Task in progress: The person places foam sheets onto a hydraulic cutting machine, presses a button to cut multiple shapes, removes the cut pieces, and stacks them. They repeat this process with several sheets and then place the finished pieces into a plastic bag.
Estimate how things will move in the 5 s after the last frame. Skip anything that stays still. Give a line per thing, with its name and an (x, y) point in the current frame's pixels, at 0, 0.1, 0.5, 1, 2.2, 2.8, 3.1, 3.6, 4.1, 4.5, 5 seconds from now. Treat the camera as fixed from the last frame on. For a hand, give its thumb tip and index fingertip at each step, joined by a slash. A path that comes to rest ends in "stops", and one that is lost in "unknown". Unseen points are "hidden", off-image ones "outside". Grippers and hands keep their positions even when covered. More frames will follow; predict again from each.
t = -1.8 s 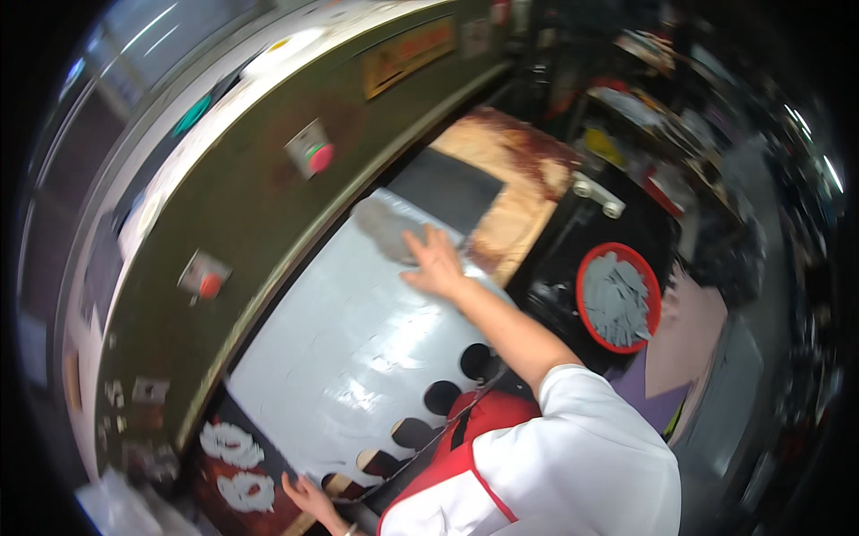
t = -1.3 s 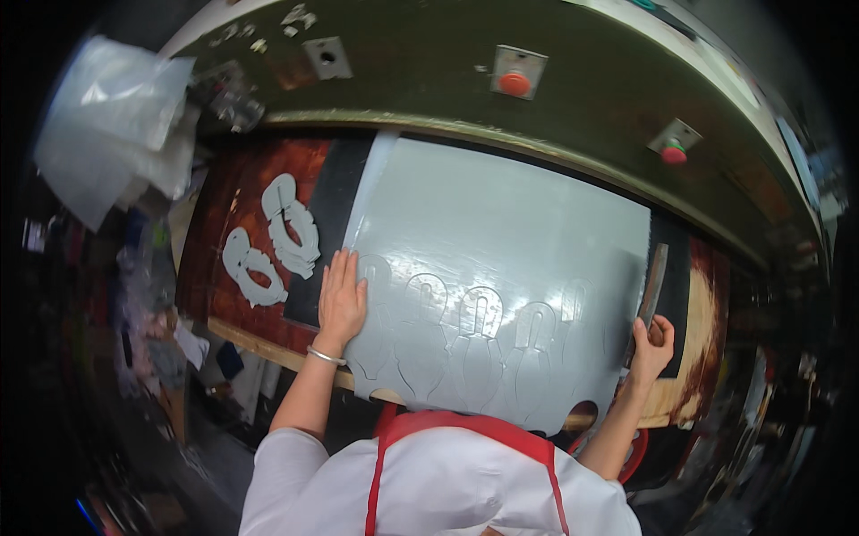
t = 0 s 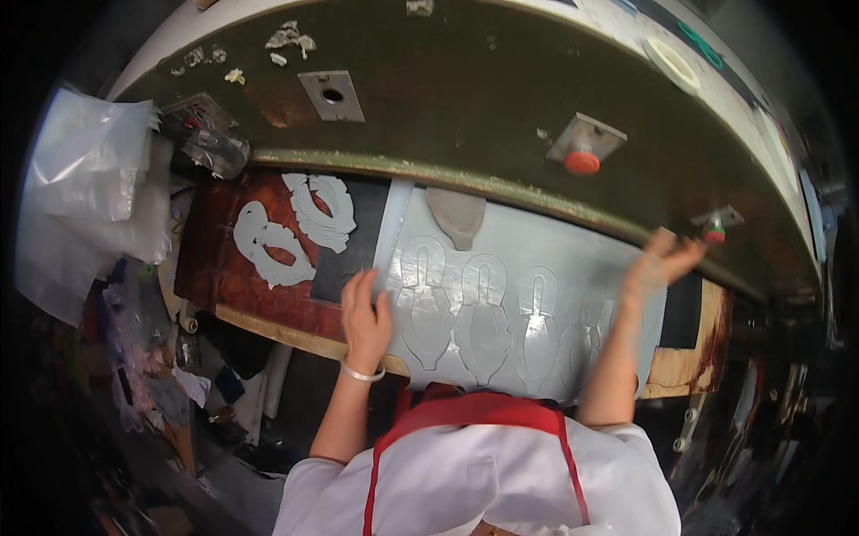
large gray foam sheet: (517, 295) (508, 305) (495, 415) (493, 471) (512, 465) (506, 416) (537, 405) (531, 426) (504, 428) (529, 424) (563, 420)
sole-shaped cutting die: (456, 214) (456, 214) (456, 214) (456, 214) (456, 214) (469, 299) (475, 342) (482, 400) (616, 434) (674, 470) (676, 461)
red-brown sliding press table: (456, 288) (453, 294) (417, 336) (432, 368) (471, 417) (523, 379) (536, 357) (497, 386) (466, 399) (507, 376) (507, 376)
left hand: (385, 295)/(375, 272) (381, 316)/(371, 304) (395, 417)/(386, 417) (400, 490)/(396, 489) (386, 499)/(380, 501) (353, 412)/(345, 409) (355, 402)/(346, 397) (364, 469)/(358, 467) (374, 483)/(370, 484) (431, 465)/(431, 438) (564, 467)/(591, 445)
right hand: (665, 228)/(693, 235) (710, 238)/(740, 254) (684, 393)/(725, 404) (645, 450)/(655, 442) (577, 459)/(629, 431) (654, 392)/(697, 394) (632, 410)/(633, 413) (506, 425)/(548, 394) (605, 447)/(633, 423) (654, 466)/(676, 466) (627, 479)/(640, 449)

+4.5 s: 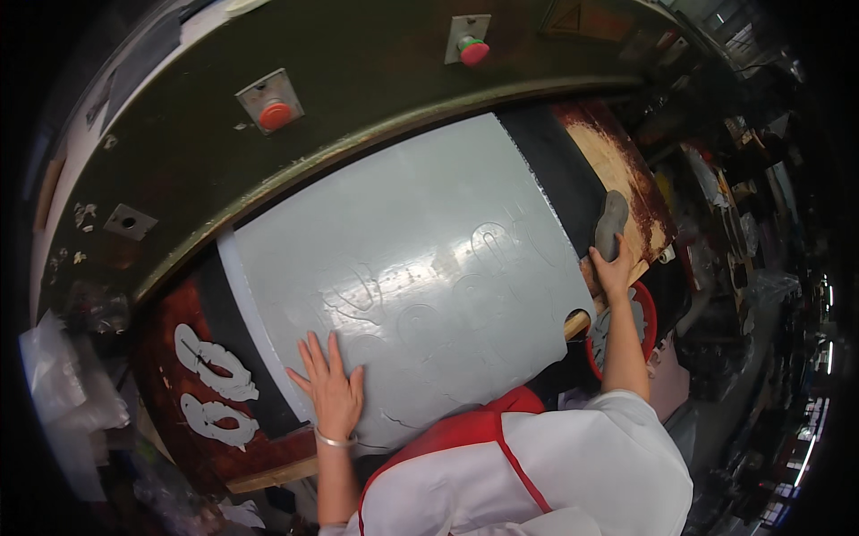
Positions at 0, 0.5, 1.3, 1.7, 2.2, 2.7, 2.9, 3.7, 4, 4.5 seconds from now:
large gray foam sheet: (403, 275) (428, 248) (428, 242) (430, 225) (446, 228) (414, 229) (401, 237) (378, 244) (378, 244) (362, 251)
sole-shaped cutting die: (611, 225) (597, 213) stops
bunch of gray cut shoe pieces: hidden hidden (367, 149) (481, 236) (393, 154) (456, 300) (452, 303) (399, 299) (385, 285) (292, 294)
left hand: (347, 370)/(320, 341) (463, 289)/(465, 246) (318, 152)/(330, 141) (501, 276)/(514, 246) (372, 147)/(366, 149) (466, 347)/(499, 319) (461, 350)/(485, 314) (406, 343)/(430, 318) (401, 296)/(393, 275) (321, 327)/(336, 296)
right hand: (596, 243)/(622, 229) (563, 265)/(556, 232) (552, 268)/(539, 287) (573, 245)/(535, 266) (556, 263)/(548, 244) (491, 267)/(513, 301) (493, 259)/(511, 294) (442, 330)/(426, 280) (452, 312)/(446, 271) (392, 336)/(403, 353)

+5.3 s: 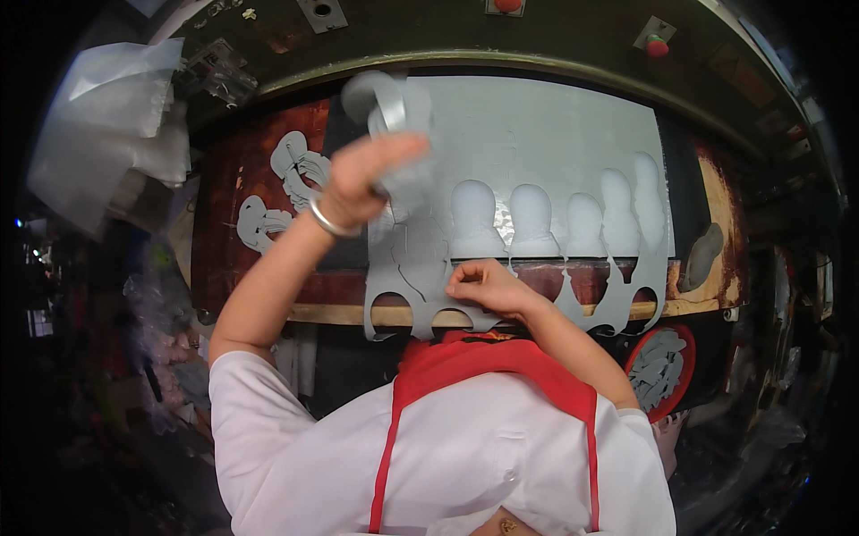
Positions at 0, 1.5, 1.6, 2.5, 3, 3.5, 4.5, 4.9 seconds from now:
large gray foam sheet: (517, 188) (520, 180) (522, 181) (519, 181) (516, 173) (556, 166) stops
bunch of gray cut shoe pieces: (396, 141) (469, 218) (470, 219) (422, 224) (357, 122) (503, 163) (537, 219) (519, 177)
left hand: (387, 181)/(407, 152) (478, 271)/(507, 235) (476, 270)/(502, 230) (412, 260)/(443, 236) (360, 136)/(349, 118) (511, 164)/(480, 121) (547, 251)/(539, 177) (544, 198)/(508, 154)
right hand: (448, 289)/(455, 292) (528, 273)/(513, 279) (529, 273)/(515, 284) (475, 279)/(468, 288) (489, 283)/(481, 272) (532, 149)/(530, 156) (577, 181)/(566, 214) (547, 234)/(575, 195)

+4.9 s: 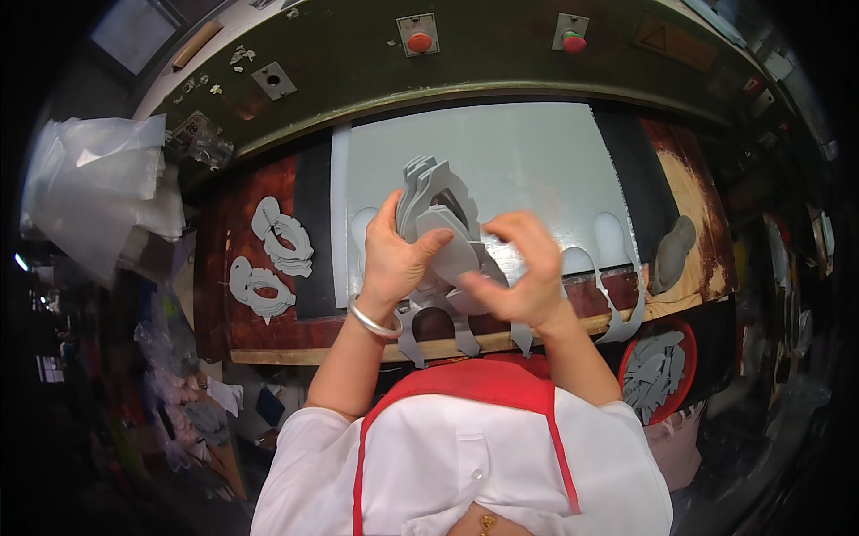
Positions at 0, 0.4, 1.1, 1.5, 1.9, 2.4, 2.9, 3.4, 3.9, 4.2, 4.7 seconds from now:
bunch of gray cut shoe pieces: (436, 214) (393, 196) (409, 143) (458, 167) (457, 183) (398, 219) (318, 260) (320, 267) (319, 322) (322, 319) (206, 274)
bunch of gray foam offcuts: (456, 252) (589, 245) (703, 363) hidden hidden hidden hidden hidden hidden hidden hidden
small gray foam offcut: hidden hidden hidden hidden hidden (424, 180) (565, 137) hidden hidden hidden hidden
left hand: (455, 230)/(429, 194) (400, 192)/(396, 205) (379, 149)/(395, 142) (429, 177)/(443, 136) (430, 213)/(398, 185) (391, 225)/(378, 209) (266, 258)/(287, 252) (306, 283)/(299, 262) (293, 339)/(280, 270) (298, 337)/(292, 302) (213, 287)/(189, 276)
right hand: (466, 262)/(491, 221) (593, 239)/(591, 230) (717, 352)/(716, 362) (545, 250)/(556, 190) (451, 173)/(434, 171) (404, 203)/(411, 220) (590, 102)/(552, 110) (329, 287)/(322, 275) (312, 324)/(294, 316) (323, 325)/(308, 317) (508, 239)/(503, 235)

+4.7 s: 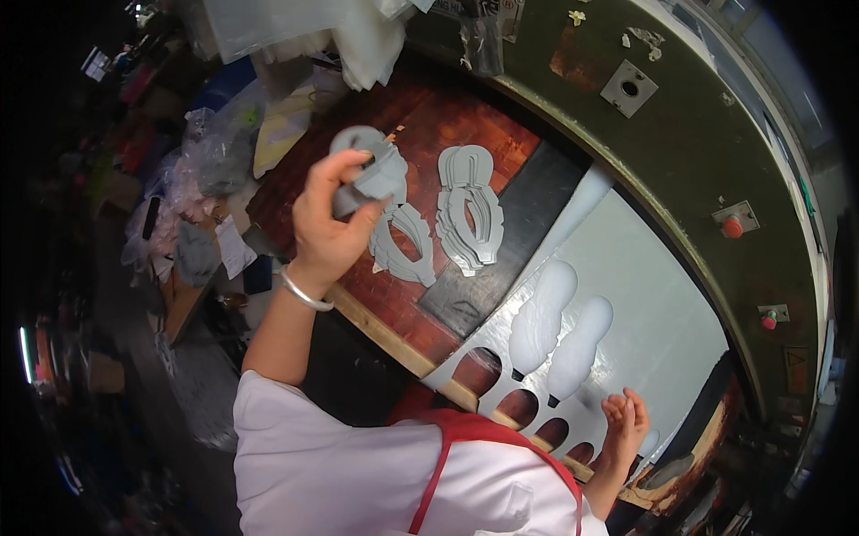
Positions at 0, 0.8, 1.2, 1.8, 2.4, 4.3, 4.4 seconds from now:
large gray foam sheet: (617, 315) (612, 326) (618, 356) (653, 417) outside (625, 350) (615, 359)
bunch of gray cut shoe pieces: (369, 172) (400, 226) hidden hidden hidden hidden hidden
left hand: (377, 206)/(361, 166) (484, 364)/(482, 332) (504, 417)/(523, 389) (549, 518)/(560, 514) (631, 501)/(629, 480) (485, 294)/(487, 279) (478, 306)/(480, 292)
right hand: (629, 401)/(625, 391) (588, 395)/(596, 386) (615, 395)/(632, 388) (621, 509)/(623, 508) unknown

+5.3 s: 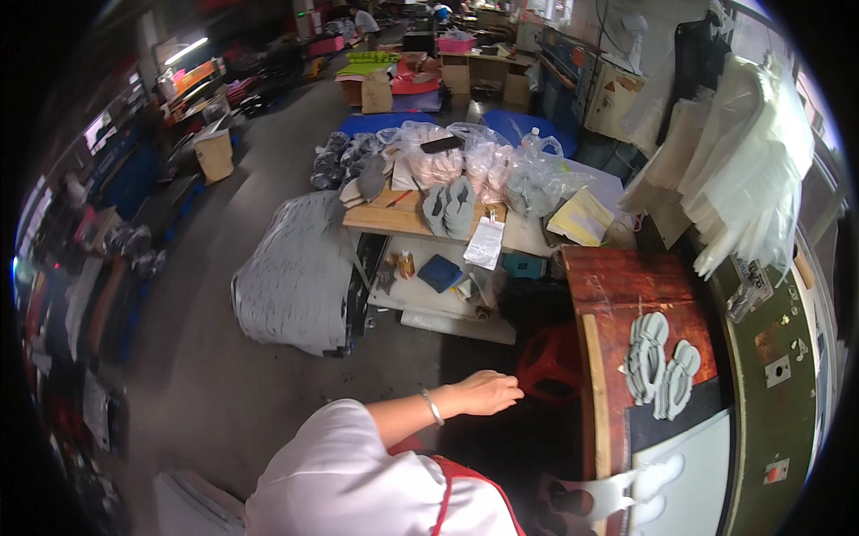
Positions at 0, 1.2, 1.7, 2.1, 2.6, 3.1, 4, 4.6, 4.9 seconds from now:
sole-shaped cutting die: hidden (391, 195) (372, 173) stops
stack of gray cut shoe pieces: (646, 356) (646, 356) (646, 356) (646, 356) (646, 356) (628, 372) (664, 326) (524, 147) (491, 130)
left hand: (510, 403)/(513, 397) (356, 278)/(356, 276) (317, 255)/(321, 252) (368, 202)/(375, 199) (611, 305)/(622, 307) (633, 380)/(636, 378) (653, 329)/(671, 294) (509, 151)/(524, 143) (468, 163)/(475, 151)
right hand: (629, 516)/(653, 508) (396, 219)/(402, 205) (365, 201)/(374, 185) (431, 223)/(439, 223) (623, 394)/(627, 416) (629, 409)/(625, 422) (677, 332)/(685, 326) (516, 144)/(539, 139) (481, 103)/(500, 98)

